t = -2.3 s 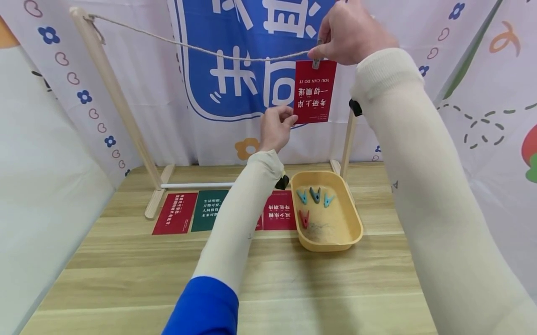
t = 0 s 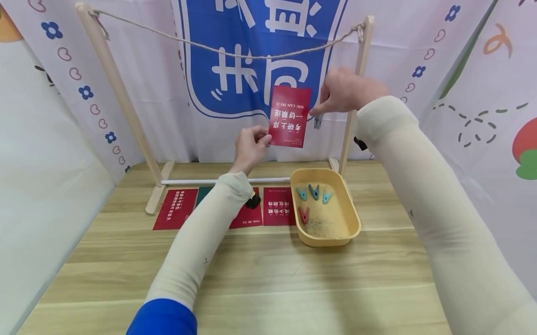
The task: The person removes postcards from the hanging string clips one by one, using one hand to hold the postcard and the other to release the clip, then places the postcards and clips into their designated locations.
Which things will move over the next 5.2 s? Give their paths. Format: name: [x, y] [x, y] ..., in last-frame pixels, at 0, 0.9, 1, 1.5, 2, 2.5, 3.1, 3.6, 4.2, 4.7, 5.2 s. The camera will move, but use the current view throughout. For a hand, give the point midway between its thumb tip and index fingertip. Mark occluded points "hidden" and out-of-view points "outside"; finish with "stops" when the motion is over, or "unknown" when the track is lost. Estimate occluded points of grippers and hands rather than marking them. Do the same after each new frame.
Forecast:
red postcard reading YOU CAN DO IT: [289, 117] [284, 131] [282, 133] [276, 145] [271, 160] [262, 169] [263, 187] [260, 202] [261, 225] [263, 243] [264, 251]
gray clothespin: [318, 118] [322, 152] [323, 154] [325, 170] [324, 184] [323, 194] [322, 204] [321, 207] stops
left hand: [264, 136] [259, 149] [258, 151] [253, 163] [248, 175] [239, 184] [239, 205] [237, 219] [238, 242] [239, 257] [241, 265]
right hand: [307, 114] [312, 148] [313, 151] [314, 164] [315, 179] [314, 190] [313, 200] [311, 202] [311, 202] [309, 202] [309, 206]

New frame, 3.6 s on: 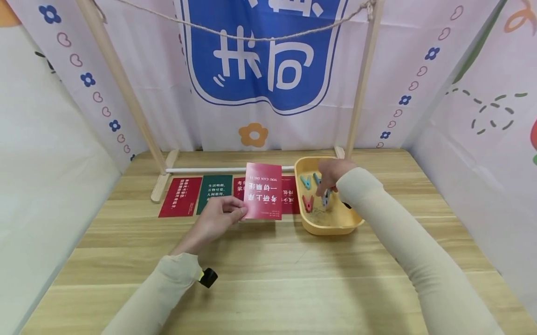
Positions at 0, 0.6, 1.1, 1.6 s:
red postcard reading YOU CAN DO IT: [263, 192] [264, 215] [266, 232] [267, 241]
left hand: [240, 209] [241, 231] [242, 246] [244, 254]

